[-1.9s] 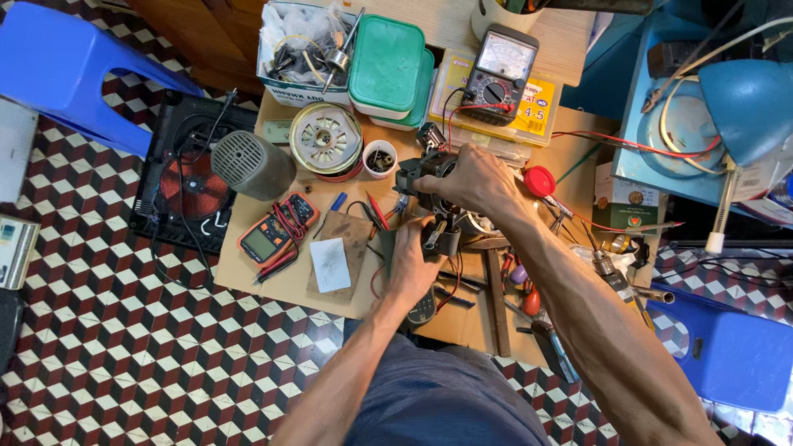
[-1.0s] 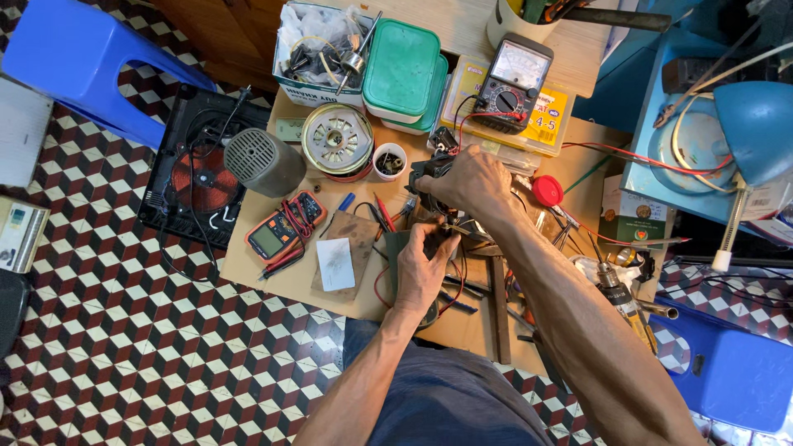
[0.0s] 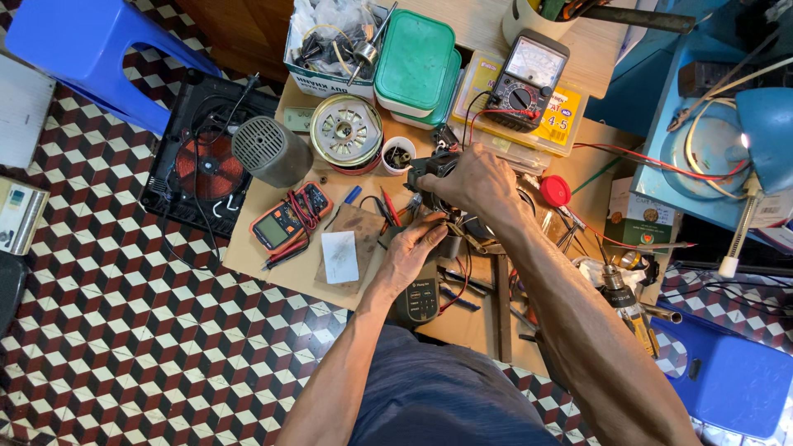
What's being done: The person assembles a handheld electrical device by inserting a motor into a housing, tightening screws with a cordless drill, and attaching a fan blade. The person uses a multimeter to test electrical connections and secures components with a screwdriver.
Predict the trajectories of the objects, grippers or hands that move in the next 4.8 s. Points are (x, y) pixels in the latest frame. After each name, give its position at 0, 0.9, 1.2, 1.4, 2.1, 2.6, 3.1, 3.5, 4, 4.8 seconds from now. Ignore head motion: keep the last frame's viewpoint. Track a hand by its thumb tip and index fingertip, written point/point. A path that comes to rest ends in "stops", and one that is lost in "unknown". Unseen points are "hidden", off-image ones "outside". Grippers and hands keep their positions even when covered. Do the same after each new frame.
electric fan motor: (446, 192) (454, 192) (458, 188) (471, 183) (504, 171) (515, 180) (515, 167) (514, 169) (529, 173) (526, 186)
dark gray fan stand with base: (419, 287) (411, 282) (409, 285) (421, 286) (470, 279) stops
left hand: (444, 232)/(445, 217) (463, 256)/(443, 213) (469, 249)/(445, 202) (475, 245)/(457, 187) (527, 250)/(554, 171) (524, 258)/(561, 178) (523, 254)/(560, 174) (513, 252)/(559, 172) (514, 250)/(560, 169) (516, 237)/(556, 173)
right hand: (419, 186)/(461, 179) (436, 181)/(479, 185) (444, 177)/(487, 176) (454, 173)/(490, 169) (514, 175)/(513, 155) (519, 184)/(510, 162) (521, 180)/(512, 157) (519, 178)/(516, 157) (547, 177)/(564, 150) (511, 231)/(501, 233)

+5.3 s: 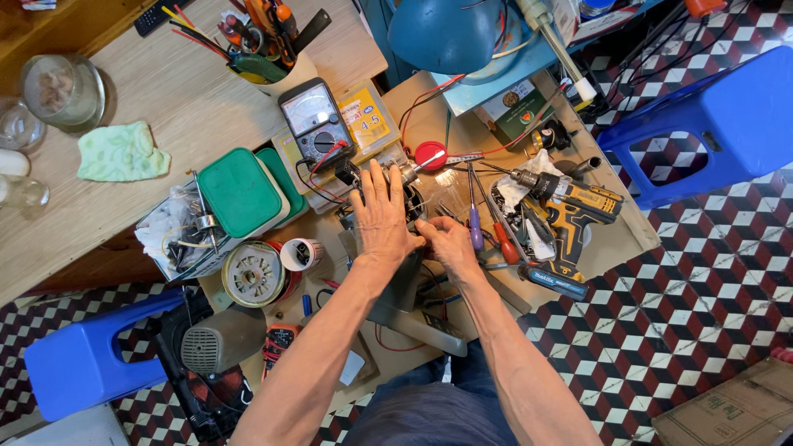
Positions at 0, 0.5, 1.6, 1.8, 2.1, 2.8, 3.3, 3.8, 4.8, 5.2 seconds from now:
yellow and black cordless drill: (575, 211) (575, 211) (575, 210) (595, 223) (608, 267) (525, 282) (519, 280) (505, 273) (474, 250) (472, 250)
left hand: (423, 238)/(391, 165) (431, 236)/(393, 165) (432, 235)/(397, 165) (435, 233)/(400, 161) (437, 230)/(401, 161) (438, 231)/(401, 162) (437, 231)/(401, 162) (439, 231)/(400, 163) stops
right hand: (420, 222)/(423, 228) (449, 224)/(444, 226) (551, 234)/(561, 230) (568, 249)/(581, 239) (585, 282)/(593, 251) (510, 307)/(522, 284) (505, 305)/(517, 282) (499, 305)/(509, 285) (482, 282)/(487, 267) (482, 278)/(492, 263)

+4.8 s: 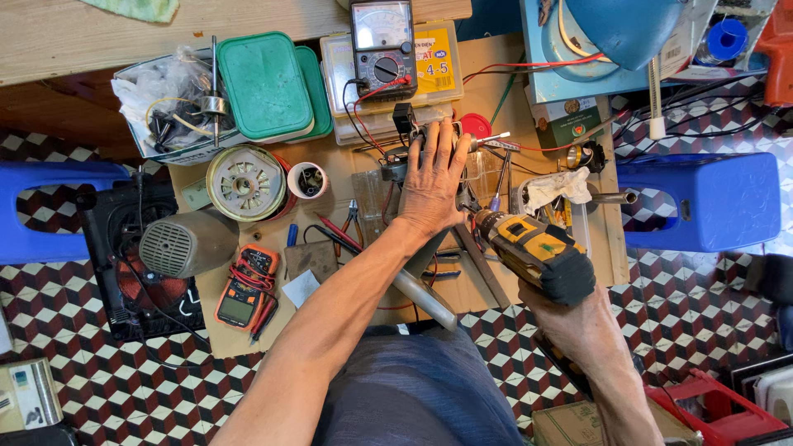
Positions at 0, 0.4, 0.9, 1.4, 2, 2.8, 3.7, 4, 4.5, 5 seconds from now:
electric fan motor: (431, 154) (431, 153) (430, 151) (428, 148) (432, 154) (451, 147) (427, 163) (415, 158) (420, 160) (443, 163)
dark gray fan stand with base: (413, 273) (413, 273) (413, 273) (413, 273) (413, 273) (413, 273) (410, 267) (408, 259) (394, 258) (359, 304)
yellow and black cordless drill: (538, 254) (535, 253) (534, 247) (523, 250) (661, 330) (602, 248) (646, 252) stops
left hand: (471, 215)/(465, 133) (475, 217)/(462, 133) (475, 215)/(463, 131) (470, 211)/(462, 127) (460, 209)/(455, 127) (456, 212)/(455, 125) (432, 253)/(402, 221) (434, 249)/(410, 218) (424, 250)/(400, 217) (422, 239)/(411, 201)
right hand: (524, 285)/(529, 271) (523, 280)/(533, 268) (527, 280)/(540, 267) (535, 288)/(529, 214) (640, 315)/(640, 306) (565, 259)/(568, 279) (461, 177)/(451, 116) (439, 176)/(443, 122) (430, 175)/(451, 120) (472, 155)/(464, 147)

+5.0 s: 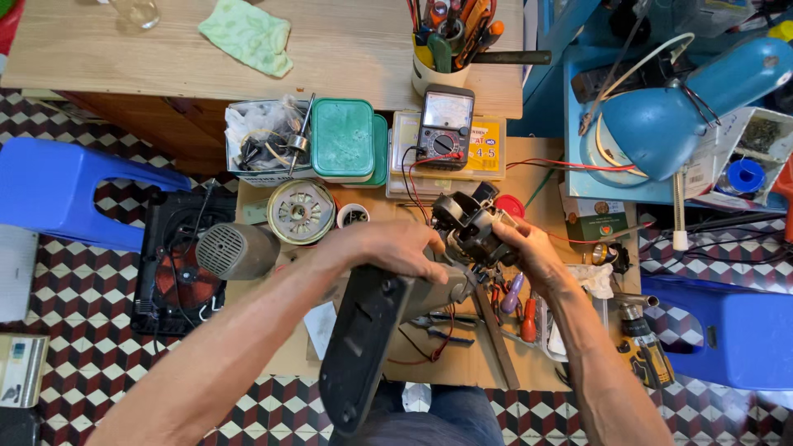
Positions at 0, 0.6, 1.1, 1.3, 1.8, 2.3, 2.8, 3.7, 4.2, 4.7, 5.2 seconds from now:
electric fan motor: (471, 225) (464, 234) (459, 242) (441, 246) (463, 245) (463, 245) (479, 255) (475, 249) (481, 240) (478, 239) (460, 282)
dark gray fan stand with base: (375, 328) (455, 306) (511, 373) (516, 357) (584, 342) (623, 301) (673, 294) (632, 268) (629, 251) (633, 258) (641, 268)
left hand: (443, 283)/(436, 253) (429, 238)/(464, 246) (519, 228)/(542, 234) (490, 206)/(510, 206) (534, 189)/(553, 190) (429, 253)/(420, 202) (463, 278)/(468, 235) (451, 260)/(483, 217) (453, 232)/(464, 211) (438, 295)/(452, 320) (480, 245)/(475, 272)
right hand: (495, 227)/(487, 220) (498, 245)/(478, 243) (515, 254)/(489, 250) (500, 236)/(482, 232) (517, 286)/(509, 277) (518, 250)/(529, 245) (568, 262)/(570, 258) (524, 271)/(531, 261) (535, 264)/(544, 259) (539, 262)/(542, 260) (534, 292)/(530, 275)

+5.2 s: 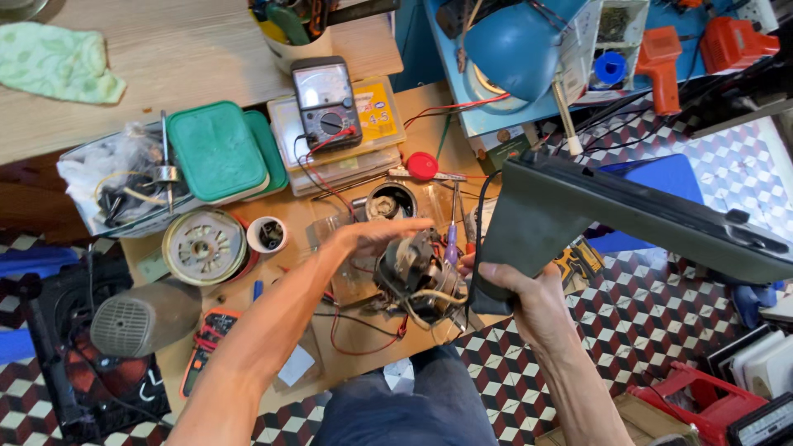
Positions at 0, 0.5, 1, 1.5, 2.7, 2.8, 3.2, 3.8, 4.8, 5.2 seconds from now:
electric fan motor: (416, 270) (415, 305) (415, 267) (439, 248) (415, 235) (415, 231) (409, 230) (394, 225) (397, 236) (397, 235)
dark gray fan stand with base: (582, 217) (577, 256) (572, 235) (585, 200) (456, 133) (457, 128) (442, 125) (419, 139) (404, 141) (401, 145)
left hand: (423, 225)/(428, 252) (473, 297)/(475, 322) (447, 247)/(451, 254) (452, 248)/(453, 233) (410, 215)/(403, 204) (409, 215)/(402, 205) (402, 217)/(394, 205) (390, 210)/(383, 200) stops
right hand: (489, 268)/(481, 250) (484, 307)/(475, 279) (474, 273)/(479, 253) (489, 234)/(491, 223) (427, 198)/(433, 195) (426, 194)/(432, 192) (419, 193)/(431, 187) (406, 216)/(415, 205) (402, 219)/(409, 205) (396, 224)/(405, 201)

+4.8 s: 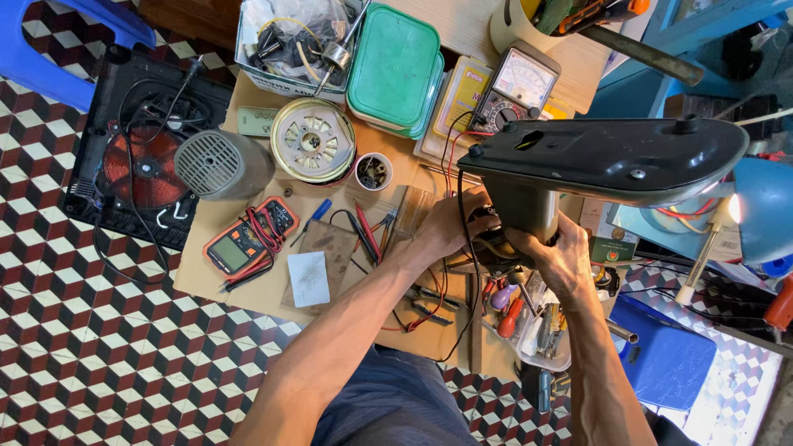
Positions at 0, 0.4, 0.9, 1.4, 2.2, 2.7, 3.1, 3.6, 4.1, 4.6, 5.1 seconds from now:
electric fan motor: (493, 242) (492, 239) (486, 240) (534, 252) (511, 222) (469, 262) (496, 256) (514, 265) (514, 271) (507, 260) (520, 261)
dark gray fan stand with base: (570, 167) (568, 170) (555, 182) (462, 215) (434, 203) (518, 226) (549, 196) (595, 196) (631, 208) (593, 206) (554, 178)
left hand: (498, 220)/(491, 205) (496, 217)/(491, 201) (478, 212)/(479, 194) (477, 217)/(481, 192) (495, 218)/(494, 209) (472, 236)/(483, 224) (454, 196)/(451, 180) (557, 304)/(514, 260) (542, 286)/(527, 260) (552, 277)/(517, 256) (531, 259)/(500, 251)
right hand: (515, 234)/(521, 222) (510, 235)/(522, 217) (504, 247)/(516, 217) (535, 255)/(532, 230) (535, 247)/(524, 237) (512, 276)/(511, 265) (520, 274)/(516, 258) (523, 269)/(537, 232) (512, 277)/(537, 240) (500, 272)/(524, 236) (534, 260)/(532, 235)

